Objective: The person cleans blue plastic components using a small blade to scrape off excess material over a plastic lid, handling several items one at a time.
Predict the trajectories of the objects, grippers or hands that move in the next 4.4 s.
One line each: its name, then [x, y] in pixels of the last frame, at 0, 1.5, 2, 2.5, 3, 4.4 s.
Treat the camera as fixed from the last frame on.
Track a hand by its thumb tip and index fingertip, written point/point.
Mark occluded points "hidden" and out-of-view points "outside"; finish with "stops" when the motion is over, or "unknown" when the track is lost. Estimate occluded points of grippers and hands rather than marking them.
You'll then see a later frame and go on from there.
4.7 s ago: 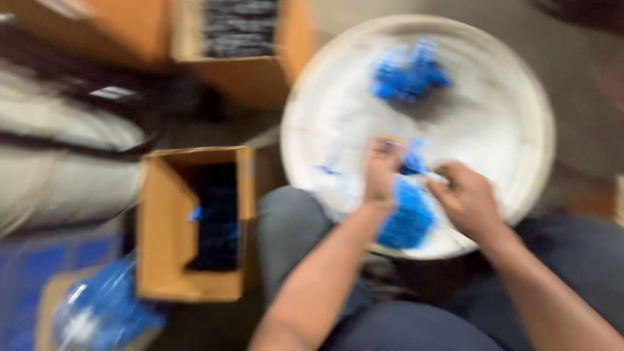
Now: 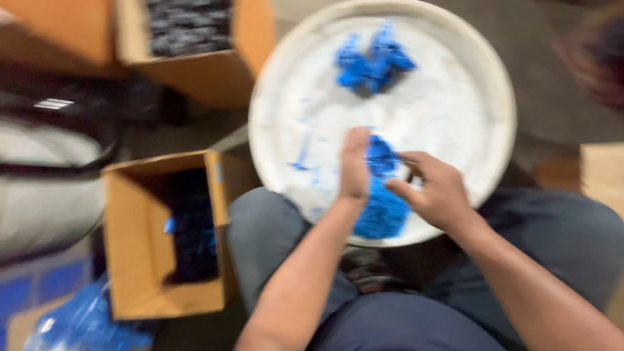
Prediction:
blue plastic component: [381, 157] [381, 161] [382, 161] [383, 161] [382, 163] [333, 149]
small yellow-handled blade: [409, 165] [414, 168] [409, 167] [410, 166] [406, 171] [368, 164]
left hand: [367, 141]/[372, 139] [372, 145]/[375, 135] [371, 147]/[375, 137] [372, 147]/[374, 138] [371, 148]/[375, 141] [333, 102]/[338, 100]
right hand: [394, 186]/[406, 160] [386, 186]/[407, 173] [384, 185]/[407, 169] [387, 181]/[407, 169] [383, 185]/[404, 176] [359, 173]/[362, 181]

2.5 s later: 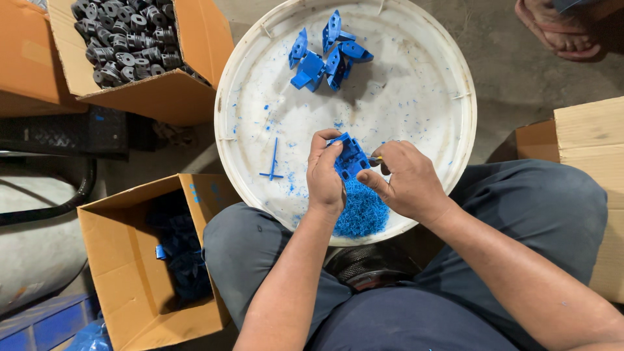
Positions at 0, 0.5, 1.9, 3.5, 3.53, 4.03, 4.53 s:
blue plastic component: [351, 157] [351, 159] [304, 150] hidden hidden [365, 129] [348, 164]
small yellow-handled blade: [376, 159] [374, 164] [338, 161] hidden hidden hidden [370, 174]
left hand: [337, 144]/[339, 135] [337, 146]/[340, 138] [295, 103]/[300, 100] [354, 130]/[348, 128] [354, 130]/[348, 129] [347, 120]/[347, 108] [321, 137]/[344, 146]
right hand: [355, 179]/[376, 162] [352, 183]/[375, 169] [330, 173]/[336, 179] unknown

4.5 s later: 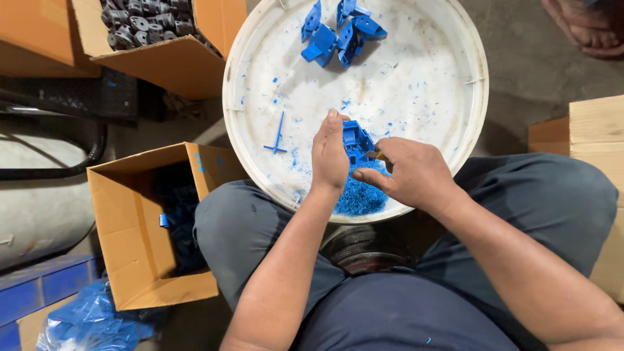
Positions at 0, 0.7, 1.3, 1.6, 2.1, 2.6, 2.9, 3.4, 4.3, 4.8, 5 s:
blue plastic component: [356, 143] [361, 148] [364, 154] [365, 156] [368, 158] [372, 157] [372, 155] [369, 157] [367, 154] [365, 148] [364, 148]
small yellow-handled blade: [376, 154] [383, 144] [381, 144] [381, 145] [384, 146] [386, 146] [386, 145] [384, 151] [380, 168] [390, 139] [387, 142]
left hand: [330, 113]/[353, 126] [352, 124]/[347, 121] [358, 126]/[358, 126] [362, 127]/[359, 128] [363, 130]/[359, 132] [365, 129]/[360, 135] [364, 128]/[358, 134] [363, 129]/[356, 133] [359, 126]/[353, 133] [349, 119]/[359, 132] [349, 123]/[359, 136]
right hand: [353, 178]/[377, 159] [369, 152]/[376, 154] [355, 183]/[377, 151] [357, 187]/[380, 151] [357, 188]/[383, 153] [360, 188]/[391, 156] [359, 186]/[389, 152] [358, 182]/[388, 161] [357, 177]/[393, 178] [366, 164]/[385, 144] [361, 166]/[388, 147]

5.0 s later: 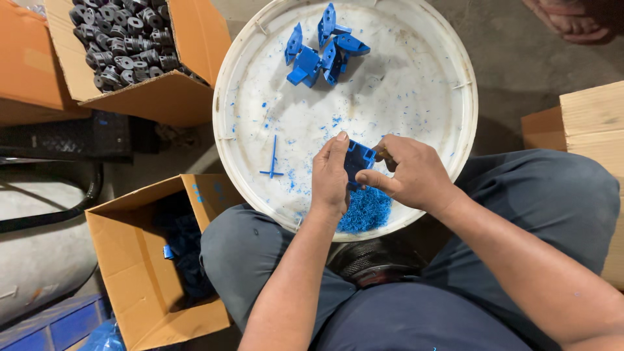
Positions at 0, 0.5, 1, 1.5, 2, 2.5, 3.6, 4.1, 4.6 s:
small yellow-handled blade: [379, 153] [381, 153] [382, 153] [380, 153] [382, 153] [381, 157] [379, 168] [378, 155] [373, 162]
left hand: [340, 138]/[352, 149] [343, 136]/[351, 148] [344, 136]/[352, 151] [345, 135]/[353, 151] [347, 135]/[355, 153] [351, 135]/[360, 154] [351, 137]/[355, 155] [345, 143]/[345, 145] [346, 159]/[344, 153]
right hand: [357, 180]/[382, 158] [356, 180]/[384, 159] [356, 181]/[385, 161] [357, 180]/[384, 160] [357, 180]/[388, 161] [359, 179]/[384, 165] [362, 176]/[386, 175] [359, 173]/[378, 160] [353, 178]/[386, 176]

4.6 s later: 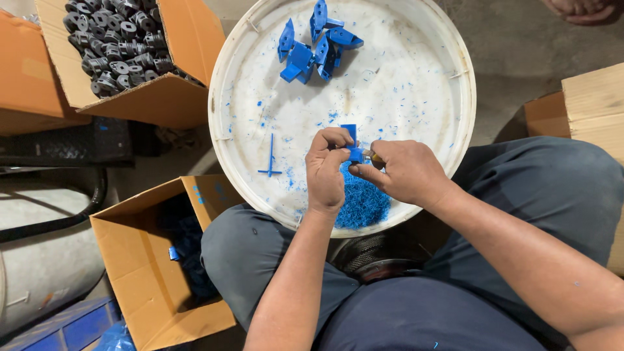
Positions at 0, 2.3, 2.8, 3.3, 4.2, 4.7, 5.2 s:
blue plastic component: [351, 148] hidden hidden [360, 148] [358, 158] stops

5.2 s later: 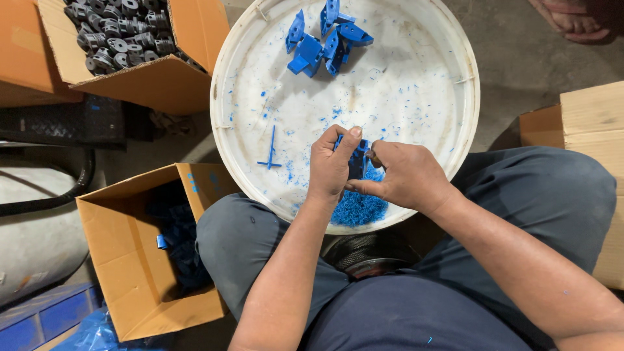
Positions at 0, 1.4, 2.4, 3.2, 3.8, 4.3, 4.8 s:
blue plastic component: [357, 159] [356, 157] [351, 151] [349, 144] [344, 141] [347, 146] [349, 148]
small yellow-handled blade: [372, 156] [371, 157] [370, 168] [371, 157] [376, 147] [373, 148] [369, 151]
left hand: [355, 130]/[355, 146] [352, 125]/[351, 145] [339, 123]/[343, 137] [325, 128]/[333, 132] [334, 122]/[331, 125] [340, 122]/[338, 135] [341, 122]/[338, 137]
right hand: [352, 189]/[380, 169] [350, 190]/[378, 164] [349, 182]/[381, 181] [352, 165]/[374, 172] [351, 170]/[372, 151] stops

